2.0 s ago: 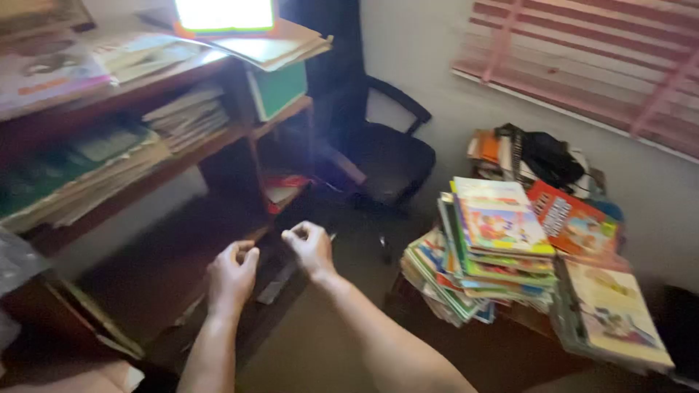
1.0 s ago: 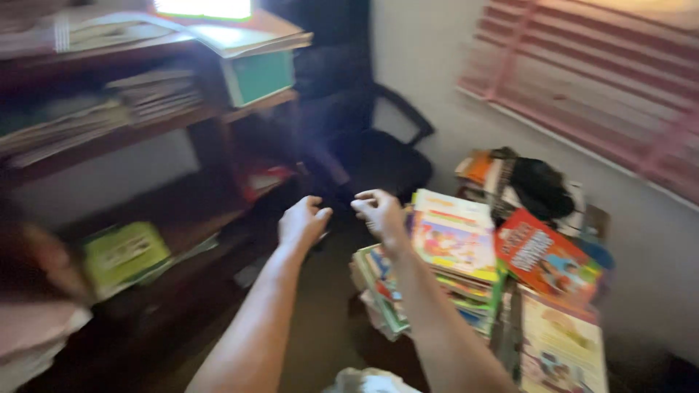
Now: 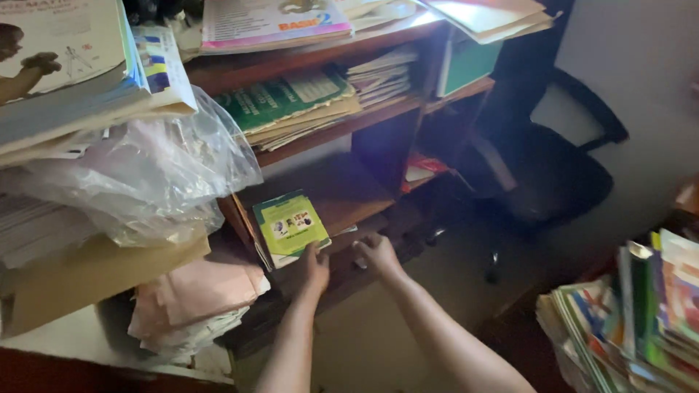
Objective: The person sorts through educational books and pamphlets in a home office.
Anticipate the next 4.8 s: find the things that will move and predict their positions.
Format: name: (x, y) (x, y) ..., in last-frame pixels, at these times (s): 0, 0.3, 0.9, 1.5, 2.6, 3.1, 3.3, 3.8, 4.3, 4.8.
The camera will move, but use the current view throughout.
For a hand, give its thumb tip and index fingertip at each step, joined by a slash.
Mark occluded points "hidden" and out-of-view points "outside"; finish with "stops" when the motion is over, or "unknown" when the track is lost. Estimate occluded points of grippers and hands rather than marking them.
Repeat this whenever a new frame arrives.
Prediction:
lime green book: (291, 227) (297, 214) (291, 216) (271, 209) (267, 216) (264, 223) (264, 223) (264, 223) (264, 223) hidden
left hand: (325, 254)/(317, 242) (307, 243)/(300, 227) (293, 259)/(295, 242) (297, 257)/(288, 241) (295, 268)/(282, 257) (307, 262)/(298, 254) (314, 247)/(306, 241) (331, 204)/(327, 202) (460, 174)/(452, 166) (578, 222)/(563, 213)
right hand: (356, 244)/(358, 244) (326, 244)/(326, 239) (314, 239)/(319, 236) (277, 239)/(278, 225) (274, 253)/(280, 222) (284, 252)/(296, 218) (299, 230)/(312, 203) (362, 207)/(376, 198) (505, 200)/(516, 186) (619, 227)/(622, 224)

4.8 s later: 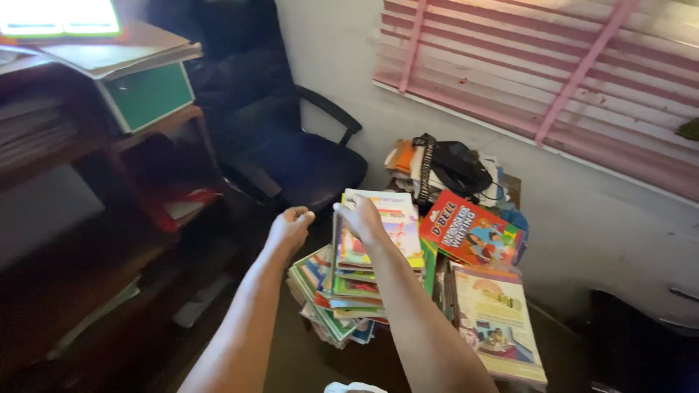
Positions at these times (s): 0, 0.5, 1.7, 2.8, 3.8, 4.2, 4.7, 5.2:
light blue Quantitative Aptitude Test book: (384, 227) (380, 212) (402, 187) (411, 176) (386, 194) (419, 192) (493, 209) (482, 272)
left hand: (311, 213)/(306, 209) (355, 214)/(355, 210) (369, 175)/(380, 183) (378, 178)/(396, 181) (370, 178)/(382, 201) (386, 192)/(394, 208) (456, 207)/(458, 208) (448, 257)/(442, 258)
right hand: (335, 207)/(341, 202) (407, 214)/(412, 207) (440, 204)/(442, 198) (447, 183)/(432, 178) (433, 198)/(423, 197) (460, 209)/(458, 209) (532, 240)/(541, 225) (522, 290)/(520, 279)

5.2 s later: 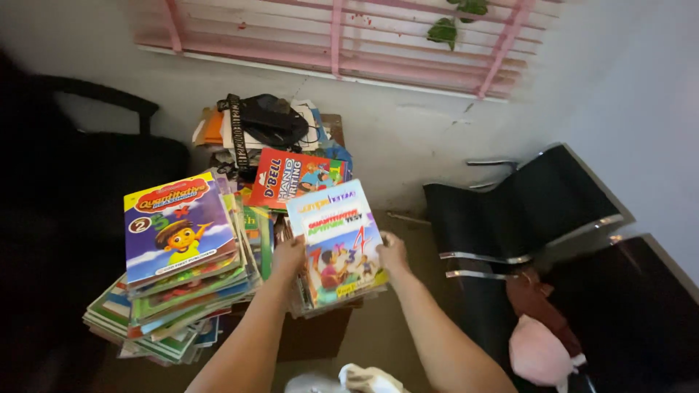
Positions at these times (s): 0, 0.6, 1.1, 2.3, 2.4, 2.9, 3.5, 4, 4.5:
light blue Quantitative Aptitude Test book: (339, 242) (343, 253) (342, 253) (329, 266) stops
purple and yellow Quantitative Reasoning book: (175, 227) (175, 227) (175, 227) (175, 227) (175, 227) (207, 230) (200, 245) (198, 209) (202, 200)
left hand: (300, 240)/(299, 241) (307, 264)/(305, 263) (307, 266)/(305, 265) (231, 211)/(227, 206) (196, 218)/(196, 213) (158, 252)/(163, 255) (154, 254)/(152, 255) (137, 227)/(149, 227) (165, 219)/(180, 222)
right hand: (379, 247)/(376, 234) (367, 258)/(369, 249) (369, 254)/(379, 243) (314, 214)/(316, 212) (295, 214)/(294, 211) (237, 238)/(243, 231) (226, 246)/(229, 239) (228, 197)/(223, 194) (190, 192)/(176, 195)

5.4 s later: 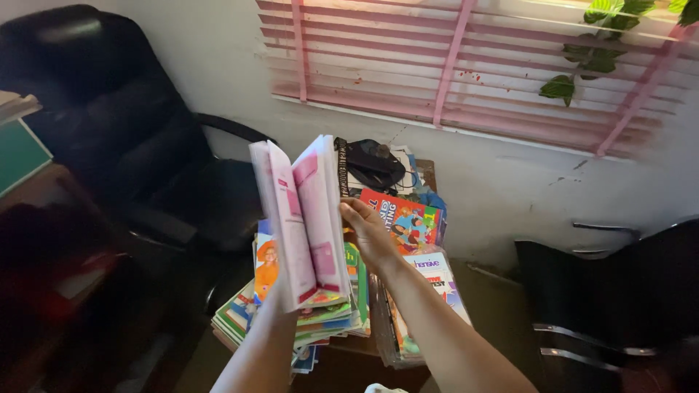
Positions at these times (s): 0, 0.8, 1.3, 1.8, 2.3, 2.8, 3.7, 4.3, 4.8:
purple and yellow Quantitative Reasoning book: (304, 222) (321, 217) (338, 200) (374, 183) (416, 214) (418, 247) (422, 270) (420, 277) (425, 276)
left hand: (294, 218)/(305, 224) (291, 232)/(285, 225) (303, 226)/(301, 225) (341, 215)/(338, 209) (386, 245)/(377, 242) (376, 271)/(374, 271) (386, 275)/(375, 284) (384, 277)/(380, 283) (383, 266)/(375, 260)
right hand: (342, 204)/(330, 203) (358, 232)/(354, 218) (371, 224)/(374, 213) (411, 233)/(410, 214) (450, 256)/(445, 246) (447, 282)/(445, 272) (450, 298)/(446, 294) (449, 291)/(459, 282) (448, 273)/(457, 266)

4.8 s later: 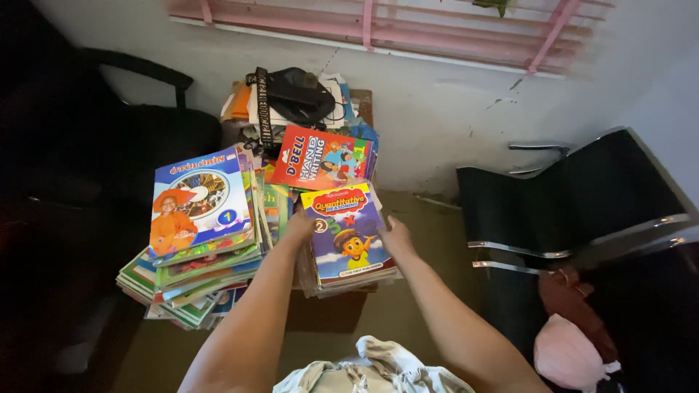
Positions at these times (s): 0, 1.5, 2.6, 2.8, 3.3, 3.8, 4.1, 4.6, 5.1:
purple and yellow Quantitative Reasoning book: (346, 233) (248, 289) stops
blue Otolorin book: (201, 205) (210, 211) (211, 174) (185, 181) (126, 205) (138, 209) (171, 191) (182, 188) (151, 190)
left hand: (313, 220)/(305, 213) (161, 228)/(163, 230) (166, 205)/(172, 198) (144, 205)/(159, 201) (109, 201)/(150, 206) (115, 201)/(152, 220) (122, 205)/(142, 224) (104, 194)/(118, 190) (69, 195)/(92, 198)
right hand: (378, 224)/(390, 214) (236, 222)/(245, 211) (249, 192)/(245, 185) (231, 194)/(225, 188) (171, 203)/(163, 209) (187, 200)/(175, 197) (197, 198)/(197, 195) (230, 207)/(227, 191) (178, 213)/(178, 194)

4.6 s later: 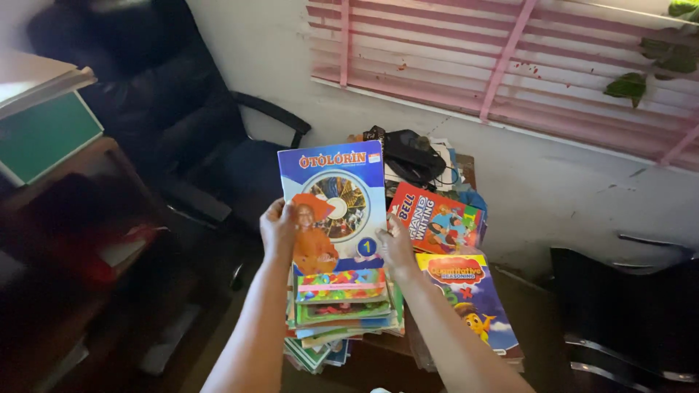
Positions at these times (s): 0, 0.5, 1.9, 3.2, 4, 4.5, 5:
blue Otolorin book: (333, 207) (309, 205) (62, 366) outside (16, 367) outside outside
left hand: (290, 201)/(297, 200) (256, 198)/(268, 204) outside outside outside outside outside
right hand: (376, 229)/(374, 215) (352, 225)/(350, 210) (128, 368)/(113, 357) outside (63, 351)/(56, 357) outside outside

